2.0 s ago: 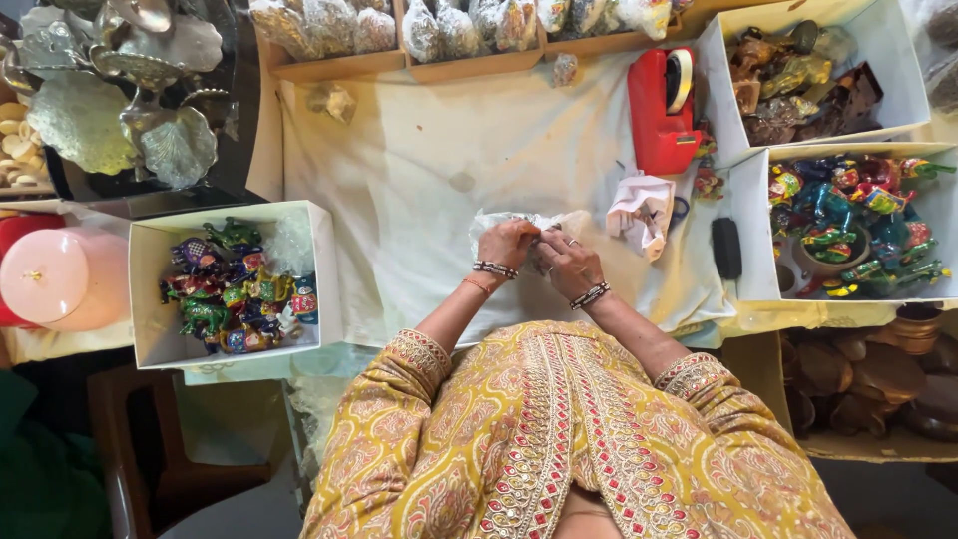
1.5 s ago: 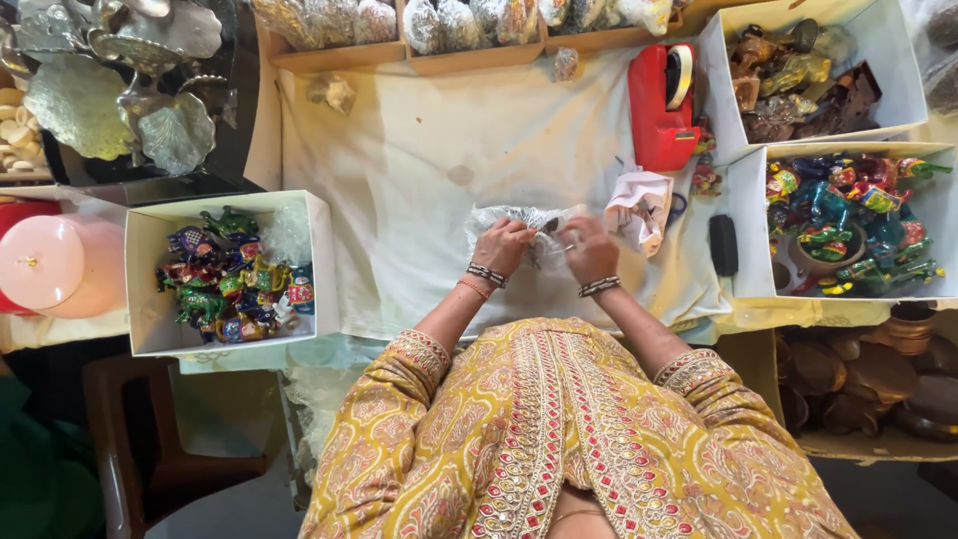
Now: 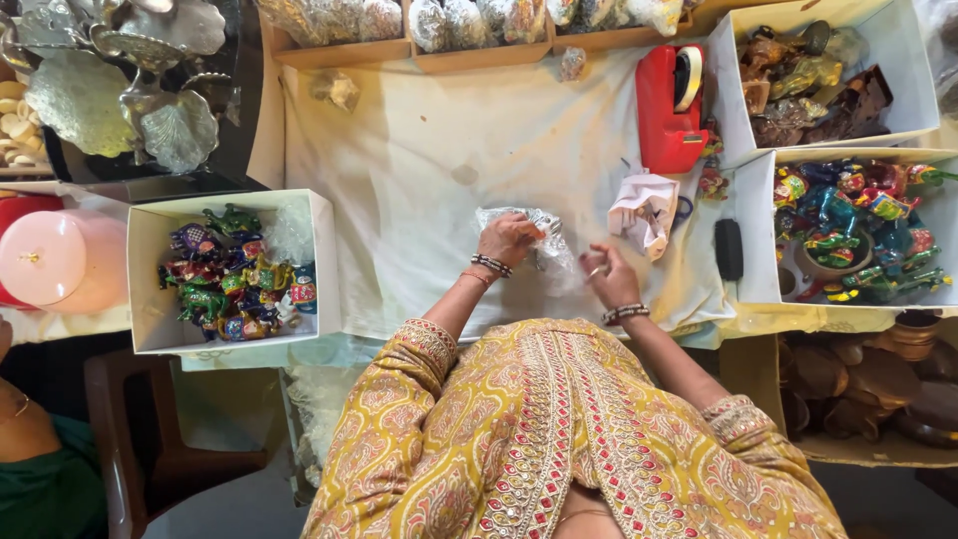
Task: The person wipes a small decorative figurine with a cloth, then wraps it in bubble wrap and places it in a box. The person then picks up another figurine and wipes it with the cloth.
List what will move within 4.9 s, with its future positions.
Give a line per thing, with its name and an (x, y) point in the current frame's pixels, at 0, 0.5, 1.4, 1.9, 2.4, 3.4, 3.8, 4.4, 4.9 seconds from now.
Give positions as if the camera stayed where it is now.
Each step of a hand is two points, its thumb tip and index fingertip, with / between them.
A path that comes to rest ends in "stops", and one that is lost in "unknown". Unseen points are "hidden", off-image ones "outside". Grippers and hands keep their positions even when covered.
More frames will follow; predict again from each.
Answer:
silver figurine in bubble wrap: (536, 235) (529, 226) (522, 232) (513, 230) (526, 225) (523, 213) (512, 214) stops
left hand: (537, 237)/(539, 237) (531, 246)/(533, 235) (508, 218)/(497, 197) (490, 246)/(482, 225) (526, 222)/(516, 209) (523, 225)/(523, 222) (523, 241)/(522, 227) (522, 234)/(518, 232) (508, 232)/(504, 228)
right hand: (587, 258)/(592, 247) (547, 227)/(546, 230) (535, 240)/(527, 210) (532, 240)/(526, 210) (534, 243)/(523, 204) (533, 232)/(532, 219) (529, 233)/(523, 218) stops

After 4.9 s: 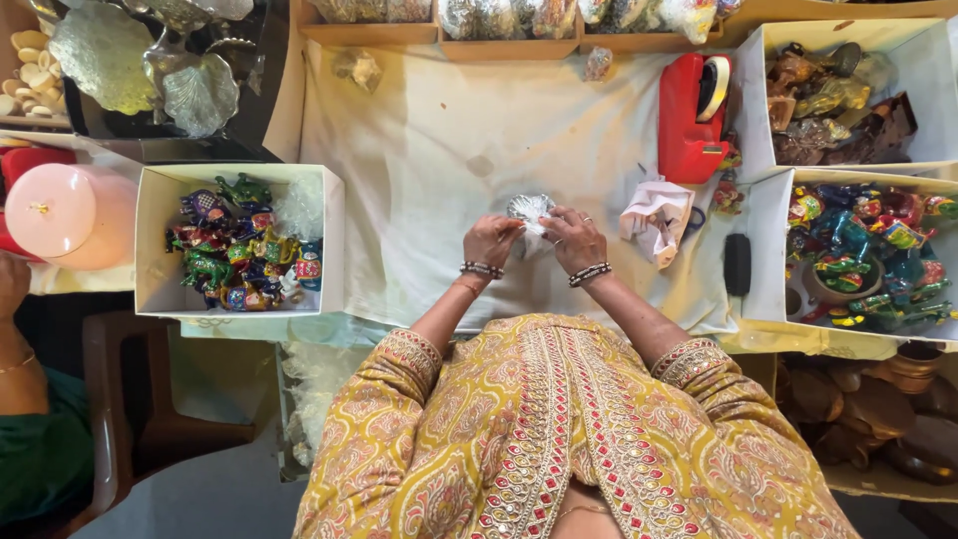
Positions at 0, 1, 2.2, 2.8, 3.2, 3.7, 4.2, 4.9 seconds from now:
left hand: (522, 228)/(519, 224) (544, 236)/(542, 225) (532, 232)/(536, 222) (537, 231)/(533, 224) (537, 234)/(535, 224) (537, 232)/(536, 227) (540, 234)/(537, 228) (531, 235)/(535, 233)
right hand: (548, 233)/(541, 221) (556, 236)/(545, 223) (542, 231)/(545, 221) (539, 232)/(544, 222) (542, 233)/(548, 214) (540, 233)/(540, 220) (540, 234)/(539, 221) (642, 167)/(638, 162)

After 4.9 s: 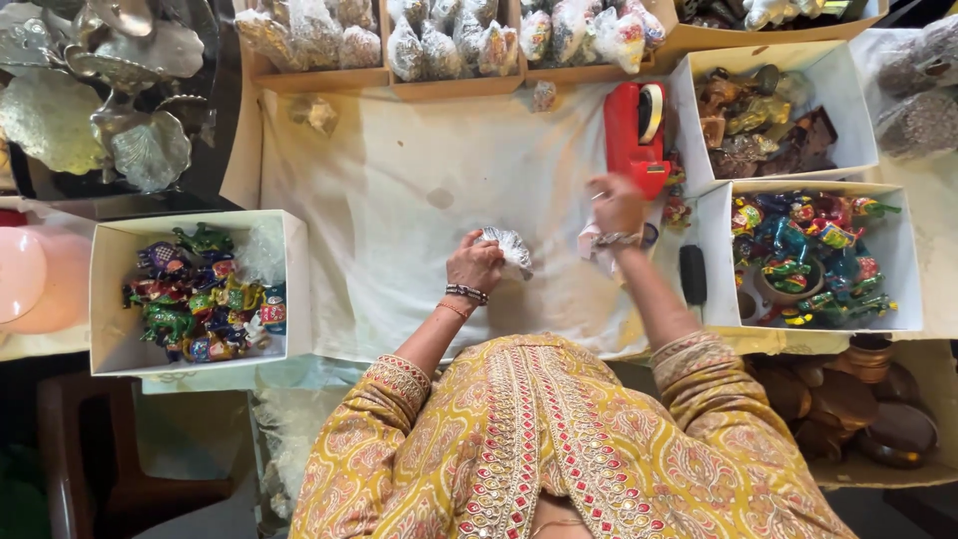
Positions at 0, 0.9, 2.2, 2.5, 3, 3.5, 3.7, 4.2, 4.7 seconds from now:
left hand: (498, 259)/(502, 256) (499, 258)/(501, 254) (503, 254)/(489, 225) (503, 257)/(494, 216) (505, 258)/(507, 246) (507, 260)/(507, 249) (506, 259)/(506, 250) (519, 277)/(507, 235) (512, 270)/(502, 225)
right hand: (596, 186)/(592, 182) (675, 145)/(673, 148) (508, 239)/(513, 245) (507, 248)/(517, 251) (514, 257)/(531, 269) (519, 263)/(535, 259) (523, 266)/(537, 258) (566, 276)/(568, 276) (561, 275)/(564, 276)

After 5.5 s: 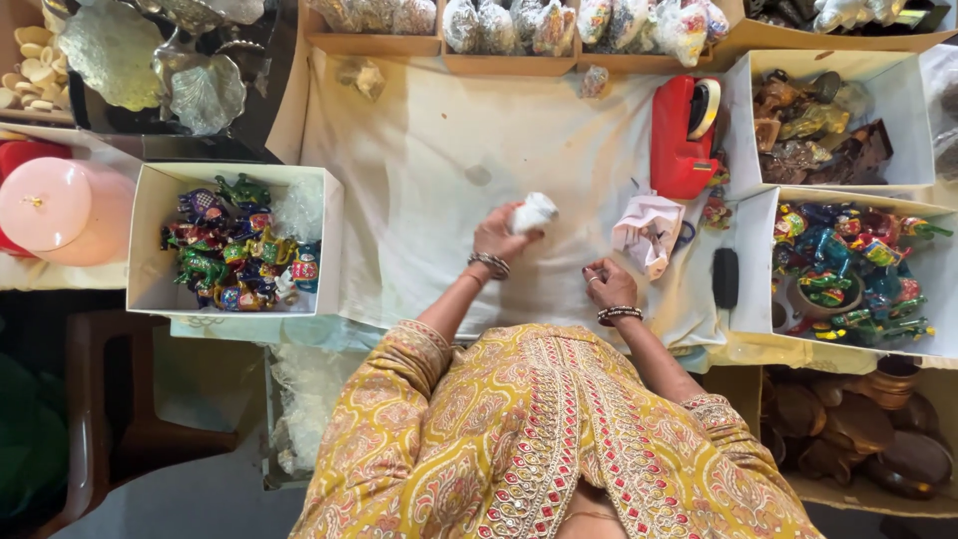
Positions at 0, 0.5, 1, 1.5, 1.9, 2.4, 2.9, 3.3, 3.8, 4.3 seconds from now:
silver figurine in bubble wrap: (533, 213) (493, 225) (521, 245) (533, 200) (507, 1) outside outside stops
pale pink cloth: (648, 232) (648, 232) (648, 232) (648, 232) (648, 232) (648, 232) (648, 232) (640, 222) (616, 218) (608, 222)
left hand: (539, 236)/(522, 204) (464, 218)/(491, 217) (521, 258)/(513, 236) (475, 233)/(454, 201) (472, 233)/(447, 201) (470, 232)/(446, 199) (470, 232)/(447, 199) (470, 228)/(447, 195) (475, 272)/(460, 240) (482, 281)/(468, 249)
right hand: (585, 271)/(589, 272) (575, 259)/(575, 263) (549, 237)/(542, 244) (548, 201)/(548, 204) (492, 20)/outside (475, 42)/outside (531, 254)/(529, 225) (622, 238)/(629, 216) (624, 234)/(617, 219) (588, 243)/(595, 210)

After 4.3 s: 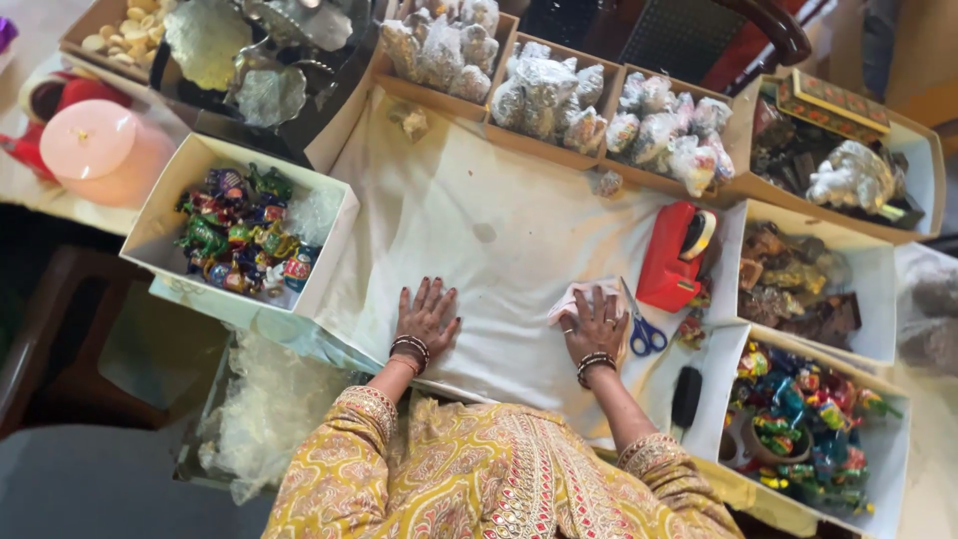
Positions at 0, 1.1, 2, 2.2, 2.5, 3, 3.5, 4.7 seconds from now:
silver figurine in bubble wrap: (540, 87) (540, 95) (610, 56) (621, 59) (621, 75) (611, 84) (620, 82) (599, 84)
pale pink cloth: (584, 304) (563, 314) stops
left hand: (455, 320)/(452, 287) (529, 89)/(505, 90) (612, 74)/(602, 38) (618, 77)/(621, 40) (620, 79)/(624, 50) (619, 84)/(610, 63) (627, 98)/(628, 59) (521, 227)/(531, 191)

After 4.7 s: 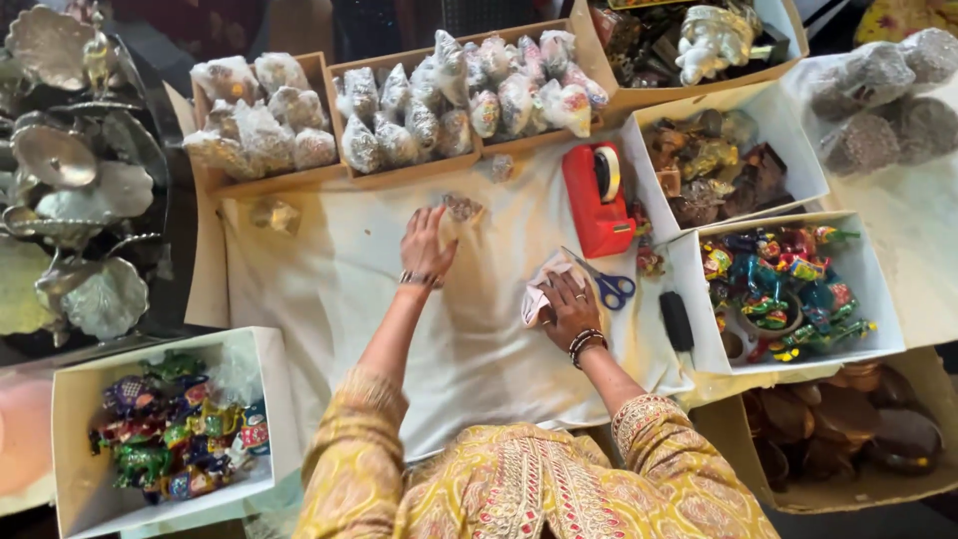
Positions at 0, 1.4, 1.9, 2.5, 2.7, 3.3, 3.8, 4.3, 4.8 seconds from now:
pale pink cloth: (543, 295) (544, 292) (542, 295) (547, 293) (547, 293) (525, 303) (503, 336) (512, 334) (500, 274)
small red and gold figurine: (650, 260) (650, 260) (650, 260) (642, 266) (594, 295) (368, 362) stops
small brown wrapped figurine: (463, 210) (514, 161) stops
left hand: (455, 244)/(442, 207) (495, 275)/(480, 232) (456, 332)/(441, 297) (450, 360)/(435, 325) (454, 370)/(436, 337) (454, 376)/(434, 348) (502, 331)/(510, 326) (500, 333)/(504, 327) (283, 344)/(279, 335)
right hand: (544, 312)/(541, 285) (538, 313)/(539, 284) (534, 311)/(535, 284) (639, 281)/(635, 260) (594, 292)/(592, 273) (540, 321)/(532, 309) (516, 361)/(507, 346) (511, 344)/(504, 326) (523, 298)/(515, 287)

